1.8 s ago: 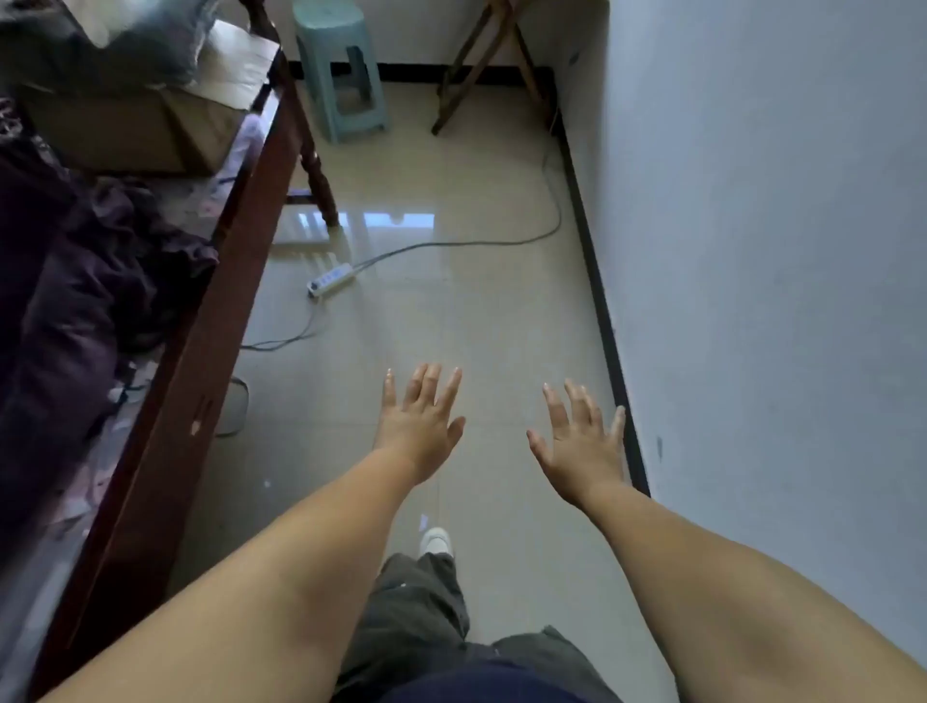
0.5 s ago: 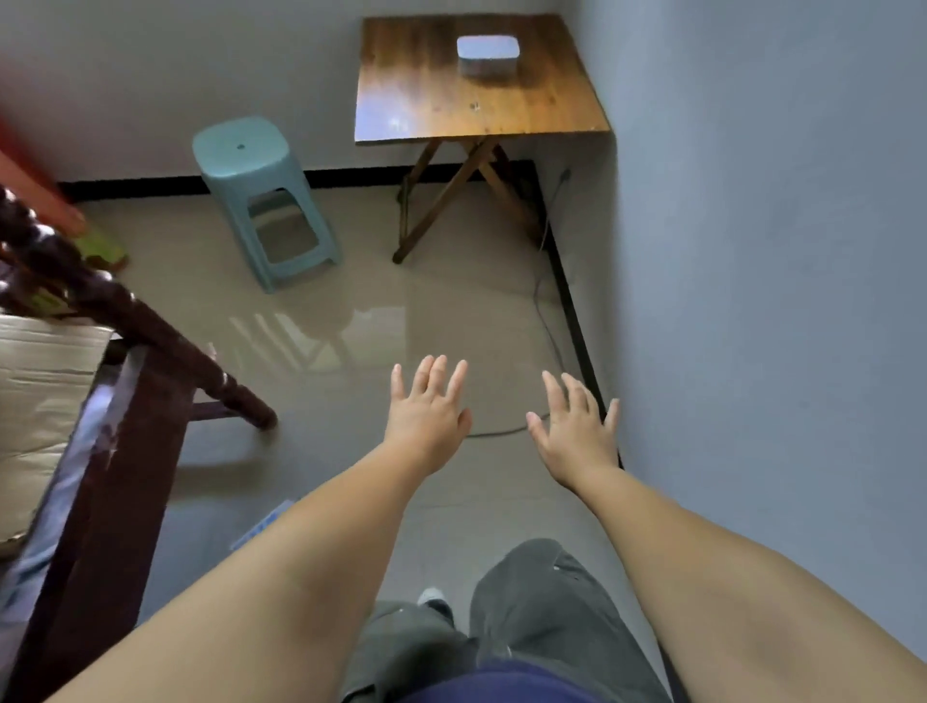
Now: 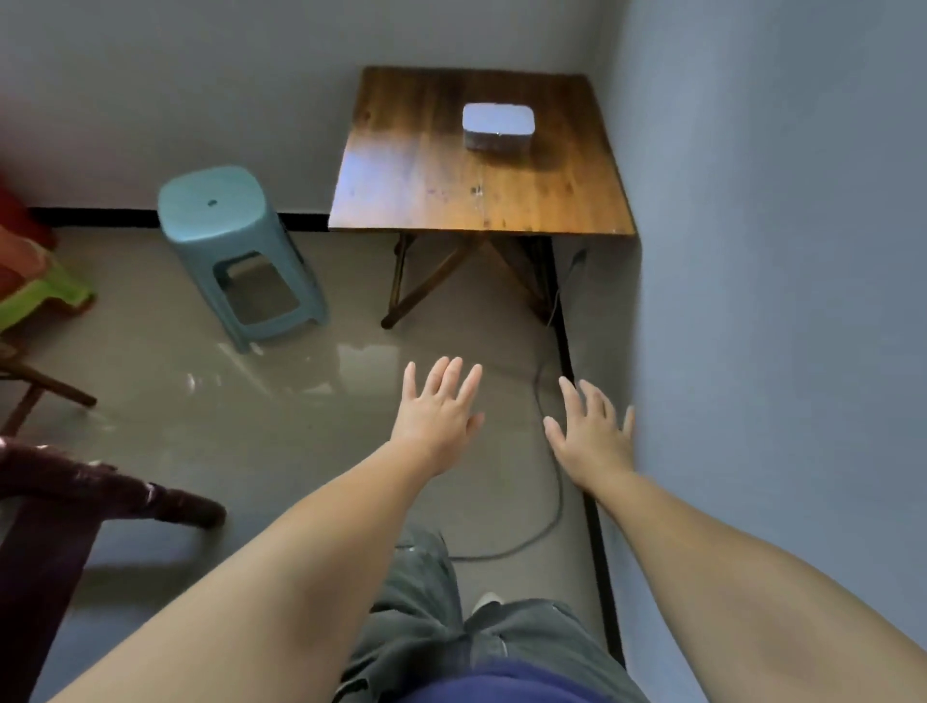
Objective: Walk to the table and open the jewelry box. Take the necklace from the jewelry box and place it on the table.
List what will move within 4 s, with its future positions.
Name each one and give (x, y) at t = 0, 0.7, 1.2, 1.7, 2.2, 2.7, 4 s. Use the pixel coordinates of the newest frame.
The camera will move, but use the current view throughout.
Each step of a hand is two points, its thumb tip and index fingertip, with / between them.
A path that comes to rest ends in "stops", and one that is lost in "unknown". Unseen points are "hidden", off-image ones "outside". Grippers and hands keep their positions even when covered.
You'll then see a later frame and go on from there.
clear jewelry box with white lid: (498, 126) (498, 126) (501, 120) (498, 113) (501, 129) (501, 116) (497, 104)
silver necklace with pale heart pendant: hidden hidden hidden (475, 113) (475, 113) (473, 129) (474, 68)
left hand: (480, 403)/(474, 357) (475, 172)/(472, 151) (466, 109)/(470, 125) (467, 119)/(464, 125) (476, 136)/(466, 117) (478, 135)/(462, 117) (464, 71)/(469, 87)
right hand: (551, 414)/(568, 376) (522, 181)/(534, 166) (497, 142)/(493, 119) (507, 75)/(506, 73) (515, 85)/(518, 78) (475, 129)/(469, 132) (489, 65)/(486, 60)

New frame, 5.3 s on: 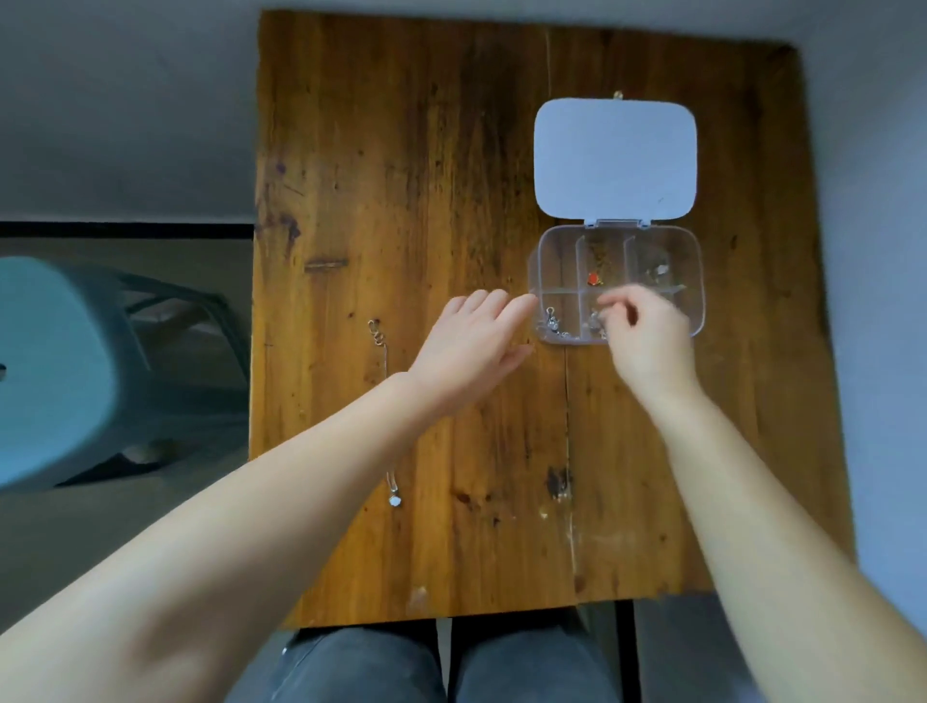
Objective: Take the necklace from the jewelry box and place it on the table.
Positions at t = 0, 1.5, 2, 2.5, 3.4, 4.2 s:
gold necklace with red pendant: (595, 271) (489, 409) (457, 412) (491, 407) stops
thin necklace with star pendant: (659, 268) (659, 268) (659, 268) (655, 271) (602, 373) (514, 427)
left hand: (526, 339)/(530, 296) (470, 325)/(445, 353) (467, 342)/(462, 321) (554, 336)/(549, 329) (570, 337)/(575, 359) (524, 348)/(525, 312)
right hand: (617, 302)/(598, 298) (510, 459)/(503, 454) (459, 469)/(467, 462) (669, 255)/(665, 252) (633, 411)/(628, 401) (580, 410)/(569, 396)

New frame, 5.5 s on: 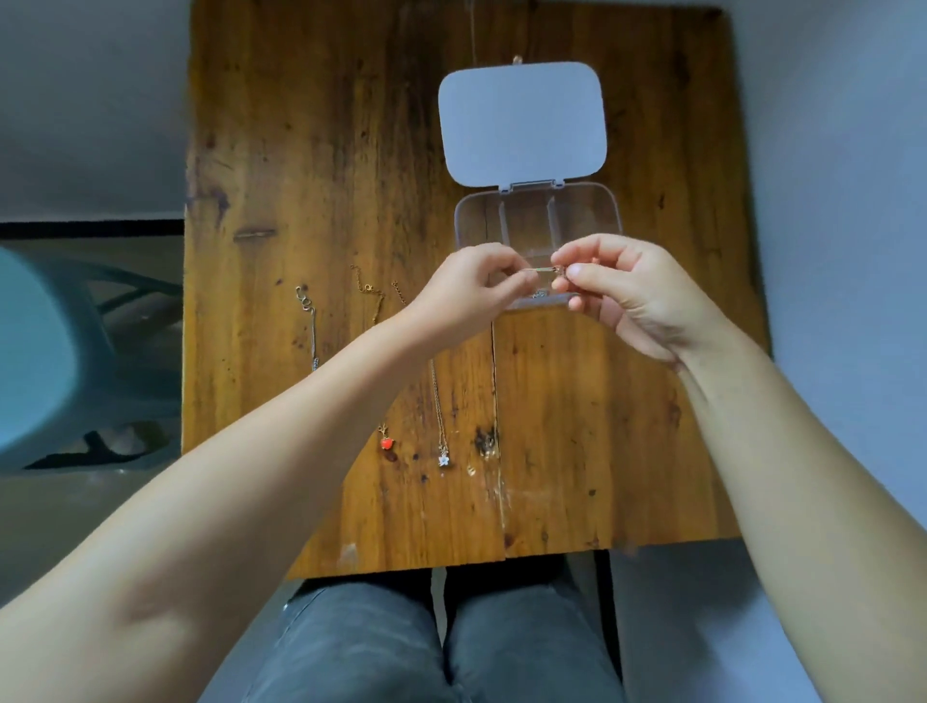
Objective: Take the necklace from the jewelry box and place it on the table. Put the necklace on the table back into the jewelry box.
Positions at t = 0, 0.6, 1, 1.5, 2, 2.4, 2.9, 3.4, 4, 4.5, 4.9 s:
silver necklace with pale heart pendant: (314, 348) (314, 348) (314, 348) (314, 348) (314, 348) (314, 348) (314, 348) (314, 348) (304, 387) (301, 348) (484, 219)
silver necklace with round pendant: (543, 271) (529, 406) (517, 388) stops
silver necklace with slim charm: (525, 285) (525, 285) (525, 285) (516, 283) (533, 282) (661, 335) (611, 423) (601, 398) stops
left hand: (537, 273)/(531, 290) (526, 349)/(507, 350) (511, 333)/(516, 303) (482, 292)/(470, 301) (529, 286)/(534, 252) (624, 288)/(600, 325) (612, 347)/(604, 327) (425, 334)/(427, 322) (325, 443)/(308, 440) (282, 350)/(276, 354) (446, 236)/(442, 244)
right hand: (566, 272)/(551, 264) (543, 474)/(534, 468) (563, 399)/(554, 389) (534, 286)/(523, 291) (548, 271)/(540, 272) (703, 367)/(694, 368) (624, 482)/(617, 496) (585, 377)/(566, 392) (323, 374)/(307, 363) (327, 348)/(329, 358) (536, 148)/(524, 156)

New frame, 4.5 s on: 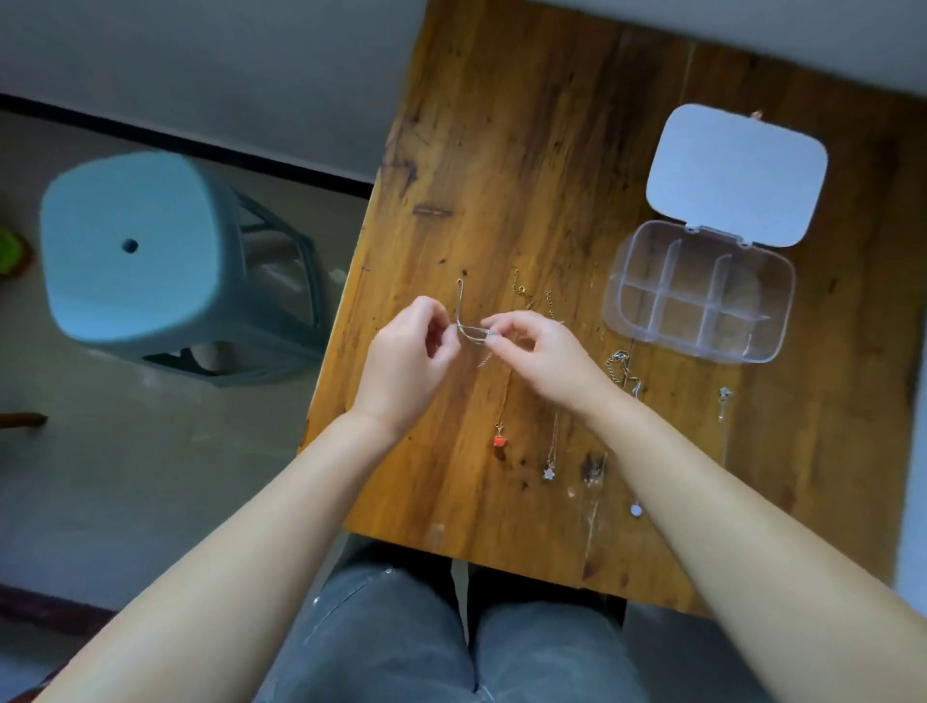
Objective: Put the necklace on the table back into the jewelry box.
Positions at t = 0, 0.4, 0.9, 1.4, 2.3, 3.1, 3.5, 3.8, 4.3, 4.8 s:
silver necklace with pale heart pendant: (469, 332) (680, 260) (634, 268) stops
gold necklace with red pendant: (508, 371) (508, 371) (508, 371) (509, 365) (525, 316) (676, 284) stops
silver necklace with round pendant: (636, 406) (636, 406) (636, 406) (636, 406) (636, 406) (636, 406) (632, 439) (634, 440) (629, 425) (706, 288)
left hand: (453, 330)/(446, 332) (634, 266)/(630, 273) (625, 273)/(623, 259) (494, 428)/(483, 427) (491, 302)/(491, 294) (674, 275)/(677, 269) (608, 394)/(623, 381) (626, 385)/(619, 380) (615, 375)/(618, 366) (662, 259)/(676, 264)
right hand: (488, 339)/(485, 348) (766, 209)/(752, 213) (676, 252)/(656, 241) (517, 393)/(498, 382) (564, 345)/(558, 345) (728, 270)/(709, 261) (631, 516)/(645, 499) (626, 503)/(637, 502) (636, 469)/(633, 468) (761, 284)/(755, 275)

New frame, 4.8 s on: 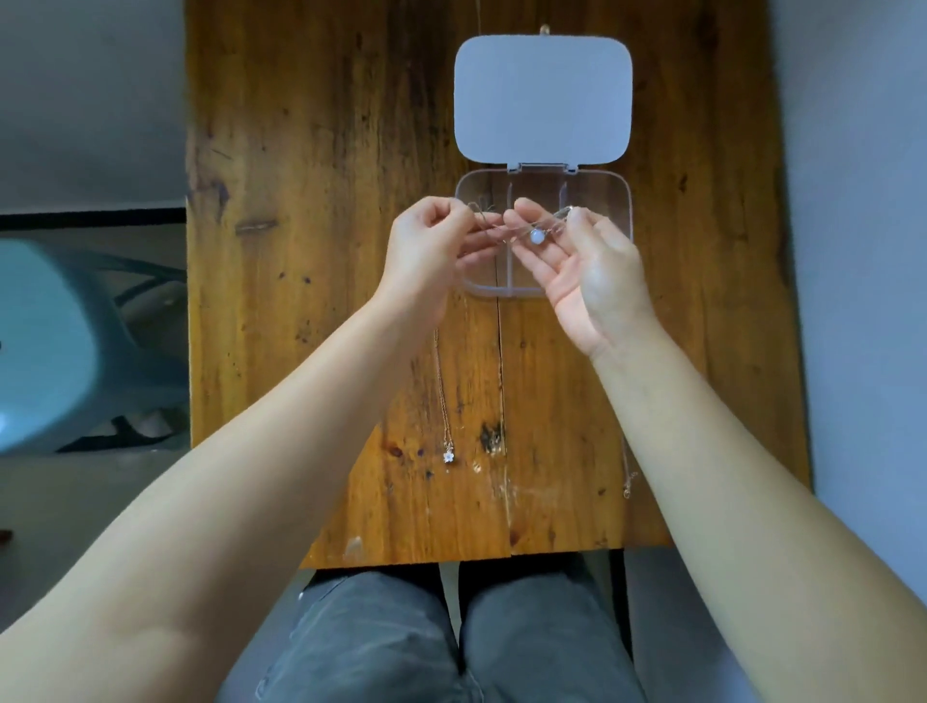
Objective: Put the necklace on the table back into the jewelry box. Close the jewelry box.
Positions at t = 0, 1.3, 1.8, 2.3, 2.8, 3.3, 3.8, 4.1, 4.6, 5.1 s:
clear jewelry box with white lid: (543, 200) (543, 200) (543, 200) (543, 200) (543, 200) (543, 200) (543, 200) (543, 200) (544, 200) (544, 233)
thin necklace with star pendant: (439, 373) (439, 373) (439, 373) (439, 373) (434, 379) (751, 408) (786, 393) (795, 322) stops
silver necklace with round pendant: (521, 230) (489, 276) (489, 276) (489, 276) (489, 276) (489, 276) (489, 276) (489, 276) (489, 276) hidden
silver necklace with slim charm: (624, 449) (620, 410) (571, 252) (533, 280) (533, 280) (533, 280) (533, 280) (533, 280) (533, 280) hidden
left hand: (468, 213)/(480, 215) (597, 335)/(599, 331) (558, 234)/(556, 236) (405, 285)/(407, 258) (413, 300)/(411, 296) (703, 301)/(709, 300) (698, 285)/(702, 290) (606, 189)/(610, 180) (463, 96)/(451, 88) (448, 258)/(467, 224)
right hand: (567, 211)/(556, 204) (634, 469)/(633, 469) (604, 248)/(605, 246) (487, 417)/(484, 402) (475, 442)/(473, 433) (721, 480)/(719, 471) (735, 462)/(739, 451) (725, 311)/(717, 298) (652, 86)/(653, 75) (638, 254)/(623, 212)

